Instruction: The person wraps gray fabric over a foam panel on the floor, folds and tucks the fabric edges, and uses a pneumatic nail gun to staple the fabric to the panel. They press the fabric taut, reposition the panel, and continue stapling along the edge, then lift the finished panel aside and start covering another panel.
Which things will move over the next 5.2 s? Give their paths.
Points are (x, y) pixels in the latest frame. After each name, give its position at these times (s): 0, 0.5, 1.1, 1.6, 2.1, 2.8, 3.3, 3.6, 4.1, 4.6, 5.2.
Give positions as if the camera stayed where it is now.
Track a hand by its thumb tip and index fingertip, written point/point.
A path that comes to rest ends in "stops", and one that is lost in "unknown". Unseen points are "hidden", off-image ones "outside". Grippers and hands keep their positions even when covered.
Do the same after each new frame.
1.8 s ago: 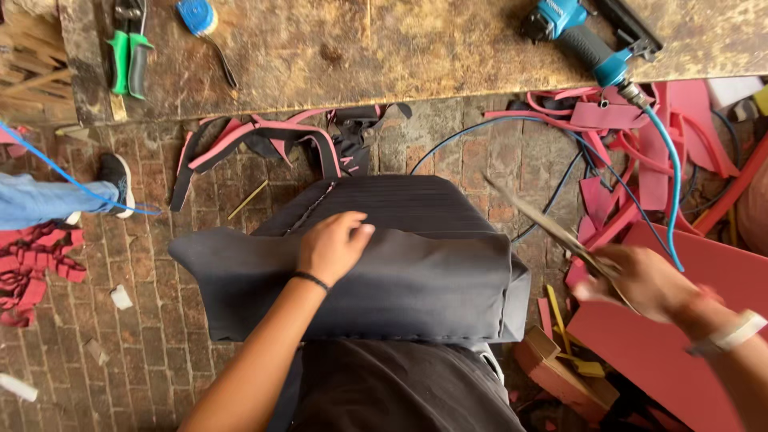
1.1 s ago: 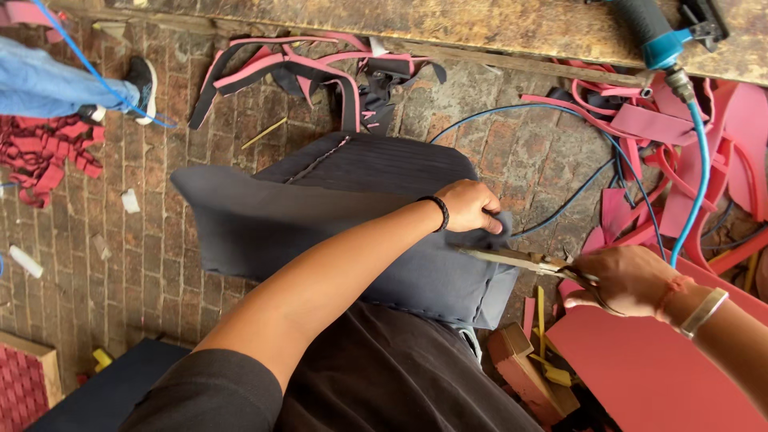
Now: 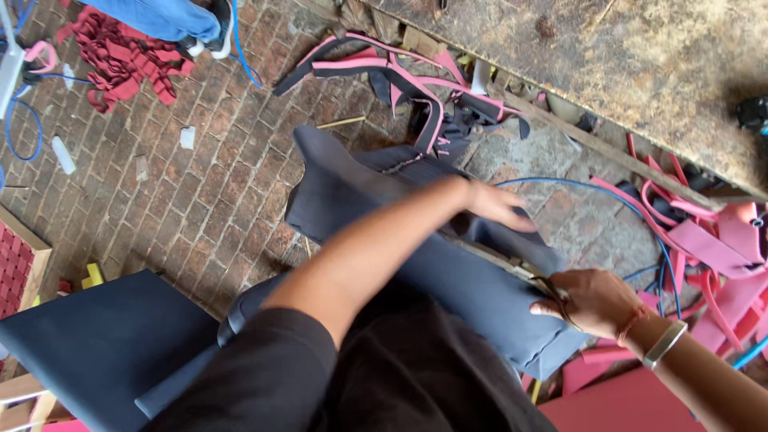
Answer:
gray fabric-covered panel: (444, 264) (455, 266) (438, 263) (440, 243) (440, 243) (440, 243) (440, 243) (440, 243) (461, 200) (409, 184) (408, 181)
large metal scissors: (518, 270) (482, 254) (434, 228) (398, 207) (370, 187) (317, 144) (441, 67) (589, 37) (604, 13) stops
gray fabric offcut: (414, 198) (405, 198) (431, 191) (460, 191) (413, 169) (418, 134) (349, 25) (233, 85) (272, 150) stops
left hand: (528, 233)/(526, 207) (466, 201)/(458, 195) (474, 181)/(466, 176) (397, 141)/(413, 127) (356, 147)/(366, 142) (352, 91)/(362, 82) outside (218, 46)/(169, 43) (447, 161)/(460, 120) (625, 216)/(620, 211) (627, 224)/(632, 217)
right hand: (529, 310)/(549, 294) (480, 293)/(509, 280) (419, 258)/(450, 250) (387, 235)/(421, 231) (350, 213)/(384, 210) (285, 162)/(325, 163) (397, 92)/(414, 120) (522, 45)/(533, 65) (599, 221)/(646, 219) (634, 226)/(639, 224) (623, 223)/(624, 221)

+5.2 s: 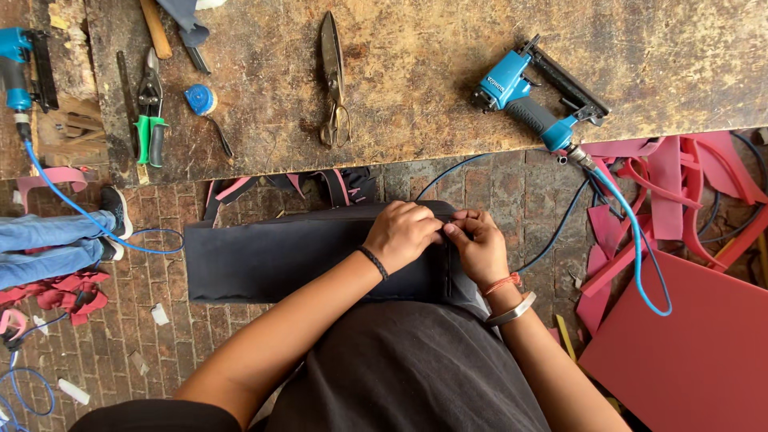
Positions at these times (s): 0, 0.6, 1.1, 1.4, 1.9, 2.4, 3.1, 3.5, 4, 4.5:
gray fabric-covered panel: (326, 254) (327, 254) (327, 253) (332, 255) (341, 251) (348, 254) (354, 251) (345, 243) (339, 243) (338, 244)
blue pneumatic staple gun: (536, 96) (536, 96) (536, 96) (536, 96) (532, 114) (515, 234) (521, 195) (461, 72) (469, 85) (469, 85)
left hand: (437, 236)/(437, 229) (441, 234)/(436, 226) (445, 221)/(440, 219) (443, 222)/(441, 215) (446, 218)/(441, 211) (450, 220)/(444, 216) (457, 219)/(452, 216) (394, 219)/(388, 215) (390, 222)/(383, 217) (389, 214)/(385, 210)
right hand: (447, 228)/(450, 223) (452, 228)/(454, 223) (448, 228)/(454, 220) (494, 134)/(513, 102) (516, 140)/(536, 111) (516, 253)/(527, 237) (521, 220)/(542, 203) (457, 108)/(457, 59) (399, 228)/(401, 206) (406, 217)/(406, 210)

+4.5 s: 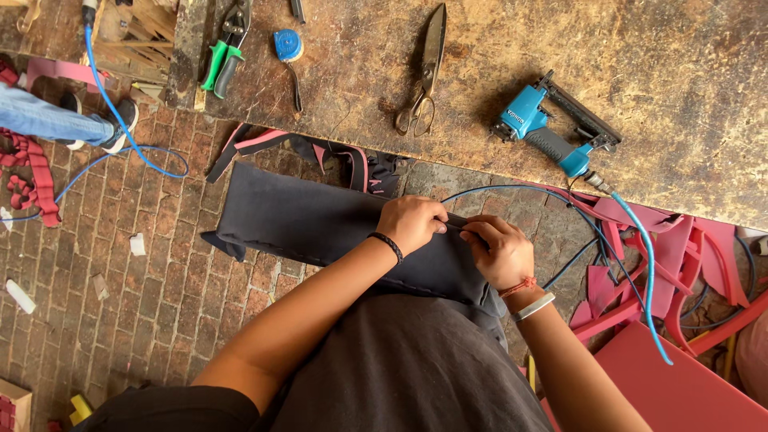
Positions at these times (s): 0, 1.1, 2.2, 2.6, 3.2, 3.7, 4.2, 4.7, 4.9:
gray fabric-covered panel: (354, 234) (360, 254) (343, 280) (338, 277) (334, 273) (329, 264) (331, 266) (330, 265) (336, 267)
left hand: (445, 227)/(442, 221) (351, 227)/(346, 224) (274, 239)/(271, 228) (265, 246)/(260, 234) (251, 240)/(248, 219) (245, 213)/(240, 213) (233, 215)/(242, 206) stops
right hand: (465, 235)/(467, 228) (368, 238)/(379, 226) (319, 259)/(328, 241) (284, 255)/(294, 231) (296, 236)/(308, 235) (268, 241)/(286, 226) (250, 224)/(261, 217) (251, 227)/(265, 219) (254, 221)/(272, 218)

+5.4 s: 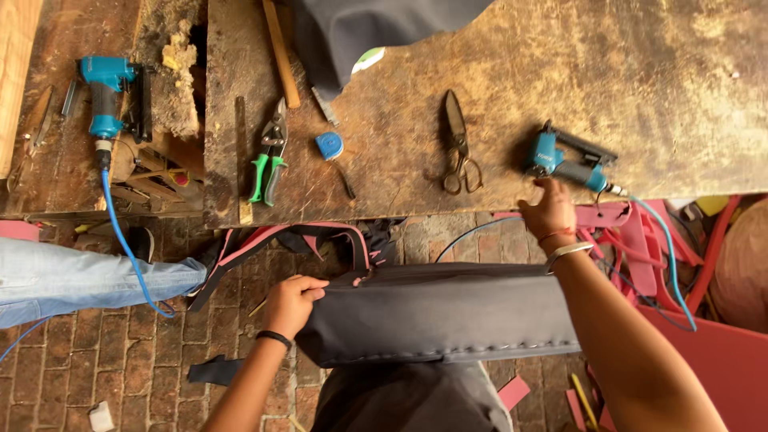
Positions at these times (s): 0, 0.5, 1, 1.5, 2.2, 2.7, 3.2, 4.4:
gray fabric-covered panel: (438, 312) (451, 292) (460, 291) (460, 307) (449, 312) (456, 318) (458, 330) (469, 330)
blue pneumatic staple gun: (569, 160) (544, 146) (462, 312) (412, 344) (405, 338) (388, 335) (536, 370) (615, 354)
left hand: (322, 292)/(324, 283) (310, 267)/(311, 260) (341, 271)/(342, 264) (348, 299)/(350, 290) (345, 304)/(349, 293) (344, 303)/(351, 295) (388, 314)/(392, 302) (554, 313)/(550, 306)
right hand: (518, 200)/(536, 181) (527, 162)/(543, 136) (434, 319)/(443, 321) (372, 345)/(375, 354) (363, 343)/(374, 360) (349, 343)/(366, 348) (502, 377)/(510, 375) (614, 358)/(621, 373)

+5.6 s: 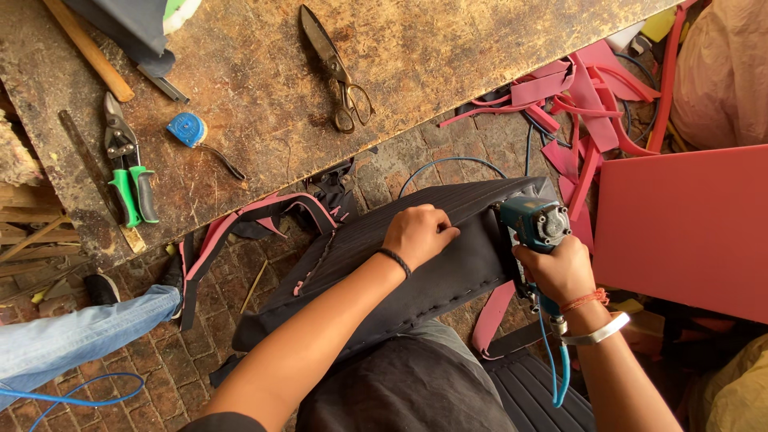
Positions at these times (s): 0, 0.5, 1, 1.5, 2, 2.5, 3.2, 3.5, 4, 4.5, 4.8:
gray fabric-covered panel: (408, 266) (417, 267) (412, 264) (408, 260) (412, 260) (415, 252) (412, 245) stops
blue pneumatic staple gun: (533, 235) (508, 254) (483, 257) (467, 259) (462, 269) (451, 277) (420, 281) (414, 286) (410, 288) (382, 296) (367, 299)
left hand: (457, 233)/(444, 230) (455, 234)/(445, 224) (418, 244)/(411, 244) (395, 259)/(385, 254) (396, 253)/(387, 256) (389, 256)/(385, 249) (349, 277)/(340, 268) (354, 266)/(347, 264) (357, 266)/(354, 258) (334, 279)/(344, 256) (323, 259)/(342, 244)
right hand: (517, 251)/(525, 258) (493, 269)/(500, 276) (470, 276)/(478, 280) (451, 278)/(461, 282) (446, 288)/(449, 289) (436, 295)/(444, 294) (408, 301)/(418, 296) (400, 307)/(410, 315) (392, 306)/(401, 301) (368, 318)/(380, 310) (354, 324)/(369, 312)

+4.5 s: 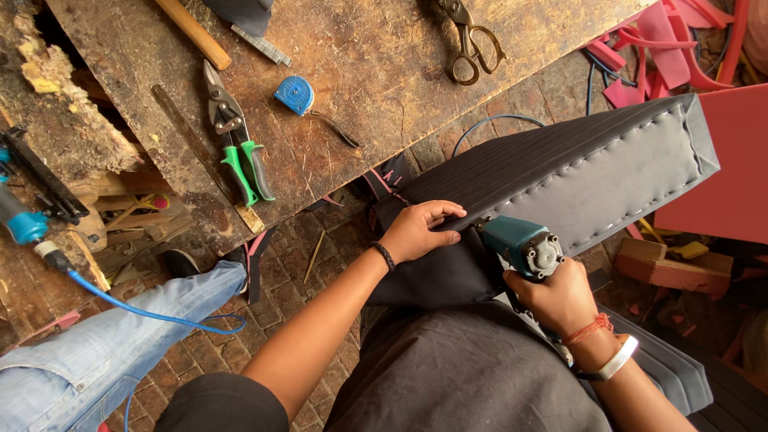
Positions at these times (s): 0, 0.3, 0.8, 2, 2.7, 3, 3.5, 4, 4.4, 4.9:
gray fabric-covered panel: (546, 192) (544, 192) (546, 186) (506, 128) (499, 122) (476, 141) (451, 142) (458, 133) (446, 129) (480, 134)
large metal scissors: (464, 26) (464, 26) (464, 26) (464, 26) (464, 26) (464, 26) (464, 26) (464, 26) outside (457, 60)
blue pneumatic staple gun: (523, 252) (505, 257) (474, 259) (478, 171) (430, 173) (293, 188) (328, 157) (518, 145) stops
left hand: (456, 239)/(461, 215) (439, 219)/(454, 202) (421, 202)/(446, 189) (347, 180)/(349, 182) (345, 166)/(357, 176) (343, 159)/(359, 166) (317, 167)/(337, 169) (311, 198)/(302, 194) (298, 196)/(295, 198) (316, 191)/(314, 203)
right hand: (511, 275)/(518, 266) (497, 282)/(506, 270) (474, 285)/(487, 279) (475, 176)/(490, 188) (454, 180)/(478, 168) (366, 177)/(377, 155) (391, 148)/(390, 122) (489, 85)/(499, 74) (429, 29)/(436, 26) (461, 147)/(463, 167)

